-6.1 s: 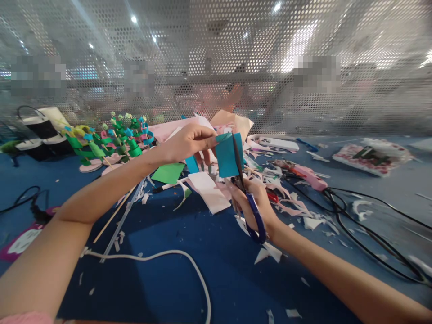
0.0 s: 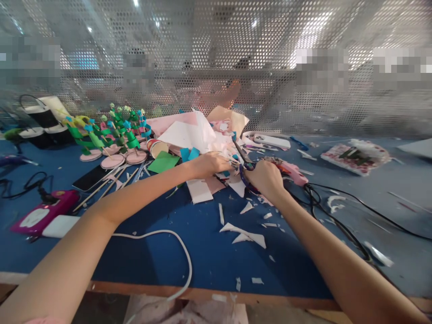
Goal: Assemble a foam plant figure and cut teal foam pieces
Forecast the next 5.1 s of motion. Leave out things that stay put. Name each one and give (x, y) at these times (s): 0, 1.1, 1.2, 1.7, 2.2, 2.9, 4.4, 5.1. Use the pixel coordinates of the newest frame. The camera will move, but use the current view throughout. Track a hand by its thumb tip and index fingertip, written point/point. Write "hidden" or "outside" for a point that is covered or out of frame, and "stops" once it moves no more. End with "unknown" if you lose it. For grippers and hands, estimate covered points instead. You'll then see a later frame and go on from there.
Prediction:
blue-handled scissors: (248, 168) (249, 180) stops
teal foam piece: (234, 163) (199, 153) (201, 141) (210, 133) (208, 120) (194, 128) (206, 133) (204, 124)
left hand: (220, 167)/(233, 171) (198, 148)/(195, 135) (201, 138)/(199, 125) (213, 130)/(215, 117) (201, 123)/(206, 111) (195, 132)/(199, 108) (198, 126)/(196, 125) (196, 115)/(193, 107)
right hand: (245, 170)/(253, 171) (192, 142)/(194, 147) (196, 132)/(199, 135) (212, 124)/(214, 124) (224, 122)/(218, 125) (221, 118)/(214, 135) (216, 124)/(215, 129) (223, 131)/(221, 130)

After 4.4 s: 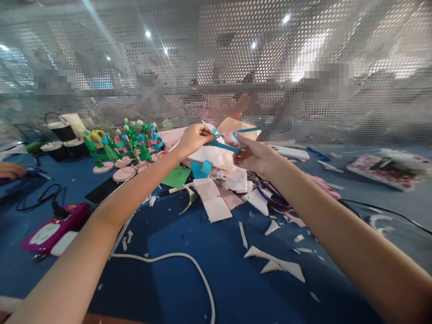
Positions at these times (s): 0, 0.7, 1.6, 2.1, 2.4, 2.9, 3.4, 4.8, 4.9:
teal foam piece: (223, 145) (221, 135) (222, 134) (227, 139) (227, 139) (224, 146) (223, 154) (218, 149) (217, 150)
left hand: (214, 137)/(212, 137) (214, 127)/(210, 119) (228, 132)/(221, 136) (232, 148)/(221, 153) (229, 144)/(221, 150) (227, 152)/(219, 156) (227, 154)/(217, 155) (227, 139)/(212, 148) (226, 139)/(210, 147)
right hand: (234, 135)/(234, 141) (240, 142)/(239, 141) (243, 147)/(243, 143) (226, 146)/(227, 146) (226, 147)/(231, 150) (222, 154)/(225, 154) (222, 154)/(225, 161) (220, 151)/(222, 152) (221, 151)/(221, 154)

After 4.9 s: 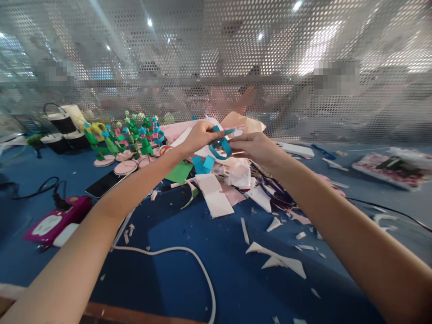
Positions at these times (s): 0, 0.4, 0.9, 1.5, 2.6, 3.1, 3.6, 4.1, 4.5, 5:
teal foam piece: (222, 144) (224, 143) (226, 148) (227, 147) (225, 133) (225, 132) (226, 131) (227, 135) (230, 131) (237, 129)
left hand: (232, 132)/(215, 141) (234, 135)/(218, 141) (237, 138)/(224, 144) (234, 142)/(233, 141) (227, 127)/(222, 132) (220, 126)/(219, 126) (224, 129)/(222, 120) (225, 135)/(230, 120) (222, 133)/(224, 121) (217, 139)/(210, 139)
right hand: (226, 145)/(226, 148) (224, 136)/(225, 148) (220, 151)/(224, 151) (223, 151)/(224, 148) (221, 138)/(228, 148) (222, 140)/(229, 148) (227, 136)/(232, 141) (229, 138)/(231, 139) (240, 131)/(242, 135) (248, 129)/(249, 133)

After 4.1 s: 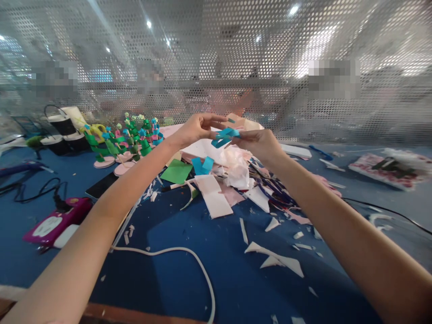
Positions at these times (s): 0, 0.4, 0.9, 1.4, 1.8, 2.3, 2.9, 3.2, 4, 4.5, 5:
teal foam piece: (225, 137) (229, 133) (235, 131) (234, 135) (228, 138) (229, 129) (227, 135) (225, 140) (230, 144) (236, 147) (228, 186)
left hand: (224, 137)/(229, 122) (220, 135)/(223, 123) (216, 141)/(209, 140) (214, 153)/(213, 151) (236, 142)/(223, 153) (230, 125)/(223, 145) (233, 123)/(225, 144) (237, 132)/(227, 144) (234, 149)/(229, 148) (228, 146)/(245, 134) (227, 193)/(235, 175)
right hand: (228, 140)/(230, 140) (238, 133)/(240, 136) (246, 130)/(247, 135) (245, 130)/(248, 134) (227, 137)/(229, 144) (227, 132)/(229, 145) (225, 140)/(231, 151) (225, 142)/(228, 151) (225, 146)/(233, 158) (228, 155)/(234, 159) (224, 193)/(227, 197)

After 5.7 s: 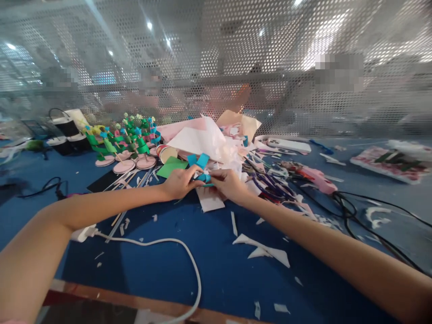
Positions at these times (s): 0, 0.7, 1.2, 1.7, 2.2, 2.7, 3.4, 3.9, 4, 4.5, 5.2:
teal foam piece: (205, 178) (215, 156) (212, 158) (215, 158) (217, 157) (214, 159) (216, 158) stops
left hand: (206, 183)/(201, 172) (215, 153)/(210, 167) (213, 154)/(205, 170) (215, 154)/(208, 167) (217, 157)/(212, 164) (212, 156)/(209, 169) (216, 156)/(209, 166) (215, 156)/(207, 169) (214, 155)/(207, 170) (217, 160)/(211, 164) (217, 159)/(214, 168)
right hand: (204, 180)/(206, 185) (215, 162)/(215, 169) (210, 166)/(211, 169) (218, 160)/(217, 164) (220, 160)/(218, 162) (218, 165)/(215, 164) (221, 162)/(217, 161) (223, 163)/(219, 167) (223, 164)/(220, 169) (224, 163)/(219, 167) (225, 162)/(223, 169)

